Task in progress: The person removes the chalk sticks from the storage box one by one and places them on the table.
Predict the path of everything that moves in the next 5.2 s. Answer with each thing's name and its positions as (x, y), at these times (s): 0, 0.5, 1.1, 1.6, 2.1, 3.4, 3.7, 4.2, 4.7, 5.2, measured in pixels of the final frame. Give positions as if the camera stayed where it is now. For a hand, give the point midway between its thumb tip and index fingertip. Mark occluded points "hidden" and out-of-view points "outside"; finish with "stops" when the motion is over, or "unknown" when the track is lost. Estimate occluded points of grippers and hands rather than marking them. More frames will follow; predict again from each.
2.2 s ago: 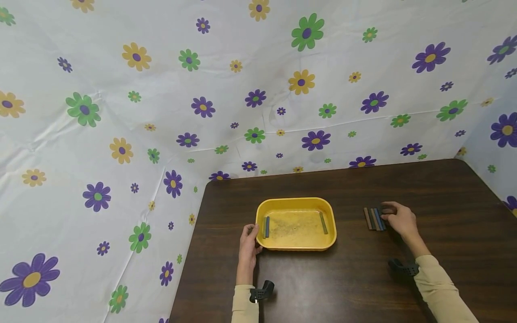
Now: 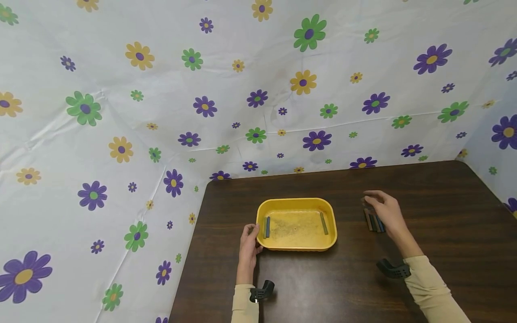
right hand: (369, 195) (358, 194) (338, 194) (324, 201) (313, 203) (281, 216) (275, 218) (268, 224) (267, 222) (265, 222)

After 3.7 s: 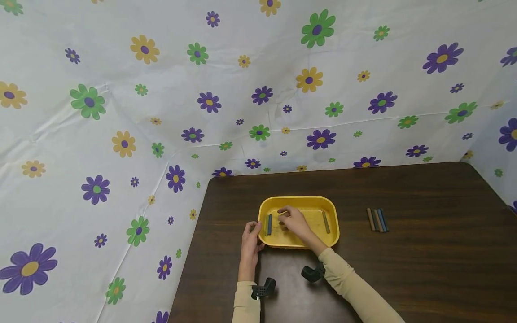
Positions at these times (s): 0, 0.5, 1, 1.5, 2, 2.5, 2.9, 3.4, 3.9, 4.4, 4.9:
blue chalk stick: (270, 224) (270, 224) (270, 224) (269, 224) (268, 223) (271, 222) (273, 220) (277, 218) (285, 212) (301, 206) (316, 204)
right hand: (278, 216) (271, 222) (269, 220) (267, 220) (266, 221) (270, 218) (270, 215) (274, 210) (282, 204) (299, 197) (315, 195)

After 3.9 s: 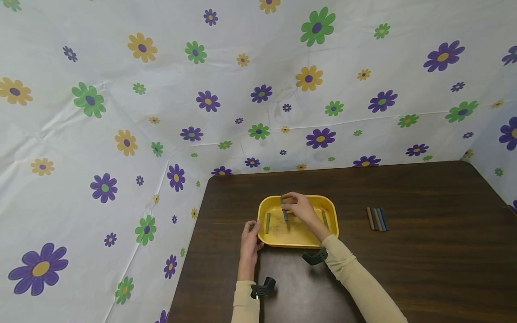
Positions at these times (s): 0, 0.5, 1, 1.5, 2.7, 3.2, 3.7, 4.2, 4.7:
blue chalk stick: (284, 211) (301, 205) (316, 203) (330, 203) (369, 209) (383, 212) (390, 218) stops
right hand: (282, 203) (299, 196) (315, 194) (330, 194) (368, 199) (383, 203) (394, 210) stops

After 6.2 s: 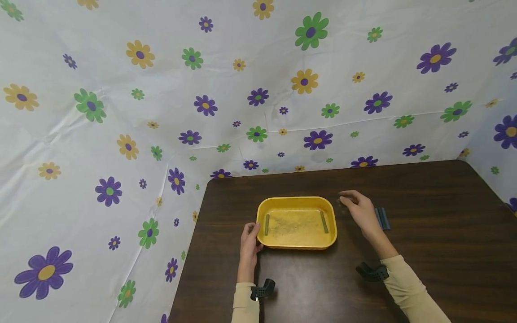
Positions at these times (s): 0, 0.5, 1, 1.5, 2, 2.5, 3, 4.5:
right hand: (344, 196) (311, 199) (296, 208) (285, 213) (278, 215) (273, 216) (268, 219) (262, 221)

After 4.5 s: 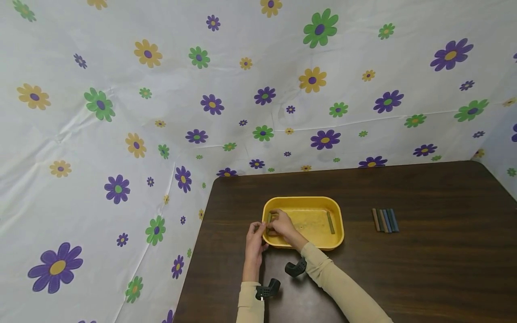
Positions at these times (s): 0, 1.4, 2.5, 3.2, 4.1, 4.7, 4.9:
olive green chalk stick: (270, 223) (302, 206) (363, 200) (393, 210) (399, 221) stops
right hand: (267, 221) (303, 201) (365, 195) (397, 207) (404, 216) (404, 214) (407, 209)

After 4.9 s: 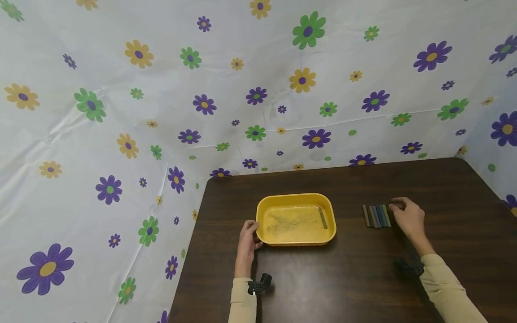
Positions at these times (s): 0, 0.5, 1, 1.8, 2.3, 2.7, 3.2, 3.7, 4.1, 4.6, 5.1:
olive green chalk stick: (322, 218) (322, 218) (322, 218) (322, 218) (319, 212) (316, 207) (312, 209) (304, 211) (303, 210) (303, 210) (314, 200)
right hand: (395, 204) (381, 196) (363, 193) (331, 199) (314, 204) (312, 206) (310, 210) (303, 214) (301, 214) (302, 205) (314, 194)

